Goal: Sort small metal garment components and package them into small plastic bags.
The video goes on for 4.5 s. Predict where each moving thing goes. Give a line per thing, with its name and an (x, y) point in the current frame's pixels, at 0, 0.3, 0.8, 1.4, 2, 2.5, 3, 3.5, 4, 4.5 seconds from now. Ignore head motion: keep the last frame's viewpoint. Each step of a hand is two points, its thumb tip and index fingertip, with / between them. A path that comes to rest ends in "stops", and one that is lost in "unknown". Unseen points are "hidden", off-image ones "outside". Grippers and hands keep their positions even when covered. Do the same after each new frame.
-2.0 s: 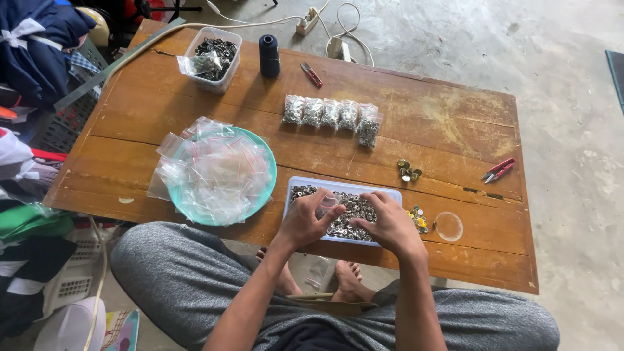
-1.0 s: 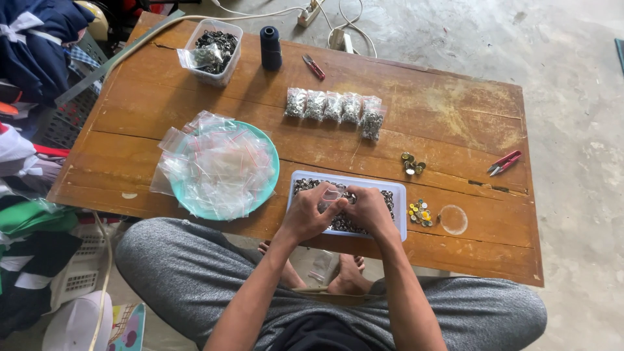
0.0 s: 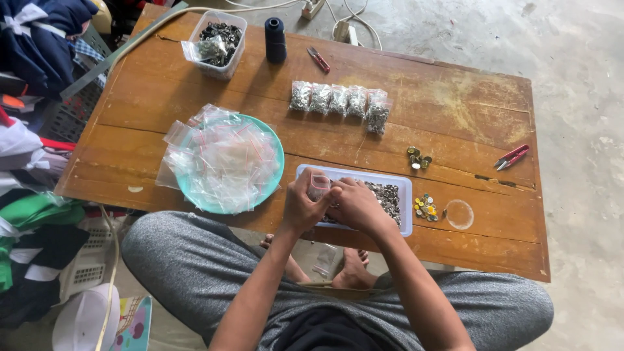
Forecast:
small clear zip bag of metal parts: (318, 186) (317, 189) (318, 188) (335, 197) (343, 197) (341, 195) (347, 191) (346, 188) (337, 185) (336, 188)
left hand: (342, 188)/(325, 183) (336, 184)/(327, 188) (336, 183)/(328, 186) (355, 199)/(340, 191) (360, 206)/(346, 194) (358, 206)/(348, 194) (352, 206)/(352, 189) (357, 201)/(353, 188) (354, 195)/(344, 187) (353, 196)/(343, 191)
right hand: (328, 211)/(337, 203) (358, 207)/(353, 202) (332, 213)/(342, 188) (370, 196)/(360, 192) (365, 192)/(357, 184) (353, 208)/(347, 194) (372, 189)/(363, 189) (368, 186)/(360, 183) (382, 179)/(377, 168) (354, 207)/(344, 201)

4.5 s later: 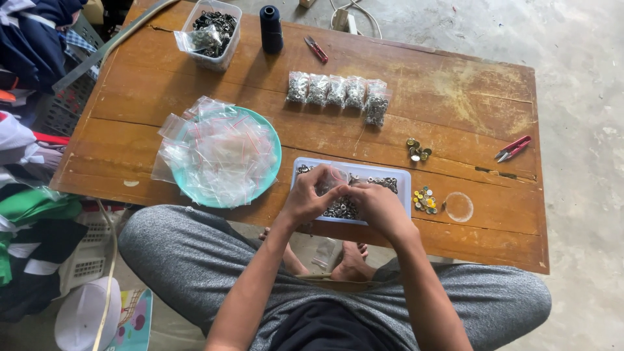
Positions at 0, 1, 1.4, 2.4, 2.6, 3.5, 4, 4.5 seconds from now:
right hand: (352, 199)/(342, 193) (371, 182)/(363, 174) (359, 185)/(349, 173) (348, 193)/(351, 186) (355, 192)/(350, 187) (361, 178)/(357, 171) (360, 183)/(352, 176) (371, 172)/(358, 171)

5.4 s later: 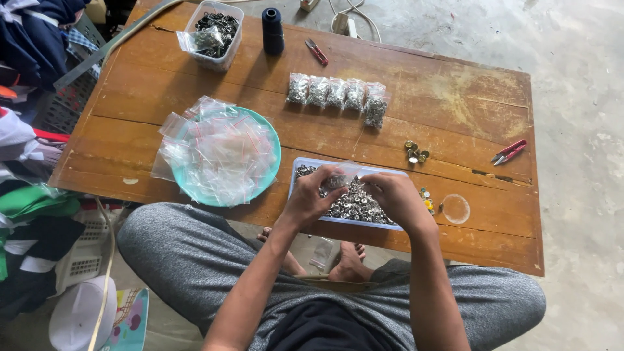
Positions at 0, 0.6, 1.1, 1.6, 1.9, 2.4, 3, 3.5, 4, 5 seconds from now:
left hand: (350, 190)/(343, 176) (351, 196)/(344, 186) (353, 195)/(342, 190) (352, 197)/(344, 189) (352, 198)/(345, 190) (352, 198)/(346, 185) (349, 194)/(346, 184) (350, 188)/(340, 174) (351, 190)/(342, 186) (351, 194)/(345, 181)
right hand: (367, 188)/(359, 184) (362, 179)/(354, 170) (360, 181)/(350, 172) (361, 180)/(351, 170) (361, 179)/(352, 171) (356, 178)/(347, 168) (377, 182)/(372, 173) (360, 196)/(349, 190) (367, 179)/(357, 166) (375, 191)/(364, 182)

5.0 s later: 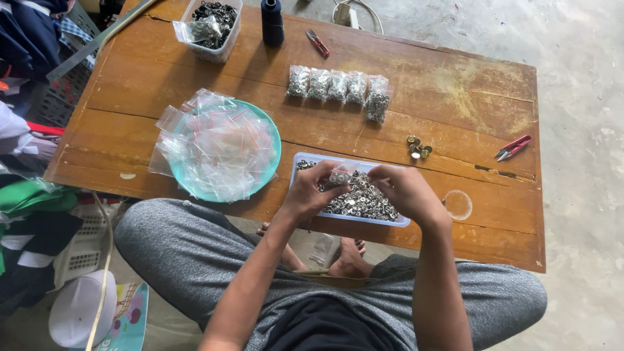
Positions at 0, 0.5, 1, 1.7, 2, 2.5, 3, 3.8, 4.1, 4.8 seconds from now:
small clear zip bag of metal parts: (337, 175) (346, 181) (347, 180) (348, 181) (354, 180) (354, 179) (349, 192) (346, 182) (341, 178) (338, 180)
left hand: (354, 189)/(347, 175) (351, 190)/(349, 183) (355, 191)/(351, 184) (359, 190)/(357, 166) (350, 191)/(353, 183) (356, 192)/(356, 174) (353, 193)/(353, 178) (362, 194)/(350, 179) (357, 183)/(346, 177) (357, 184)/(350, 173)
right hand: (378, 185)/(367, 176) (366, 180)/(361, 174) (374, 178)/(368, 173) (354, 187)/(355, 179) (358, 190)/(363, 177) (356, 195)/(361, 183) (357, 196)/(357, 178) (366, 186)/(365, 177) (353, 190)/(355, 174) (357, 186)/(356, 178)

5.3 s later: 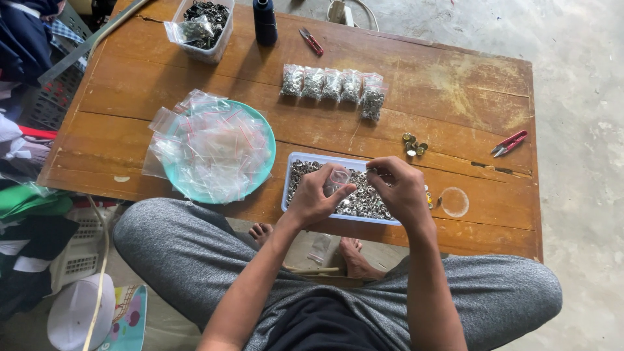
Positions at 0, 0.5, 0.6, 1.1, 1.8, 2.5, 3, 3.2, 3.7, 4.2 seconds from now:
small clear zip bag of metal parts: (336, 180) (342, 185) (342, 184) (332, 169) (333, 179) (337, 183) (324, 169) (324, 171) (335, 182) (338, 187)
left hand: (356, 189)/(347, 177) (361, 198)/(351, 183) (361, 198)/(352, 181) (346, 181)/(340, 158) (353, 187)/(341, 167) (359, 193)/(347, 173) (341, 175)/(331, 155) (344, 177)/(334, 156) (355, 188)/(347, 179) (356, 193)/(349, 188)
right hand: (369, 176)/(367, 166) (362, 179)/(348, 172) (368, 177)/(352, 171) (355, 184)/(354, 170) (366, 175)/(357, 164) (357, 171)/(346, 166) (333, 190)/(331, 175) (348, 195)/(340, 189) (367, 179)/(358, 165) (357, 179)/(347, 174)

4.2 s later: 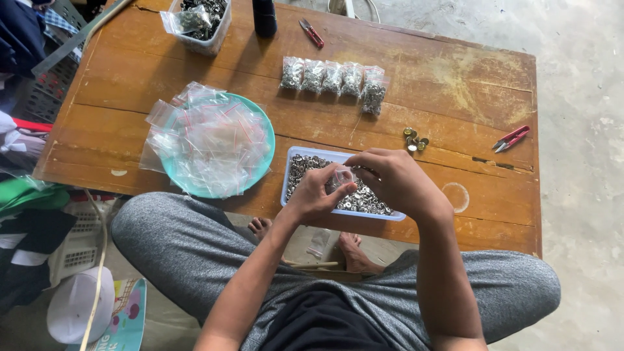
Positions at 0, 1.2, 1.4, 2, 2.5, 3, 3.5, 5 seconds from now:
small clear zip bag of metal parts: (339, 180) (319, 165) (317, 167) (326, 174) (337, 180) stops
left hand: (358, 186)/(351, 182) (336, 164)/(329, 151) (334, 164)/(327, 153) (345, 175)/(334, 172) (356, 183)/(347, 179) stops
right hand: (358, 173)/(349, 167) (343, 172)/(331, 161) (322, 192)/(322, 175) (353, 181)/(347, 174) (349, 168)/(339, 161) (351, 168)/(340, 161) (352, 170)/(342, 164) (357, 170)/(348, 161)

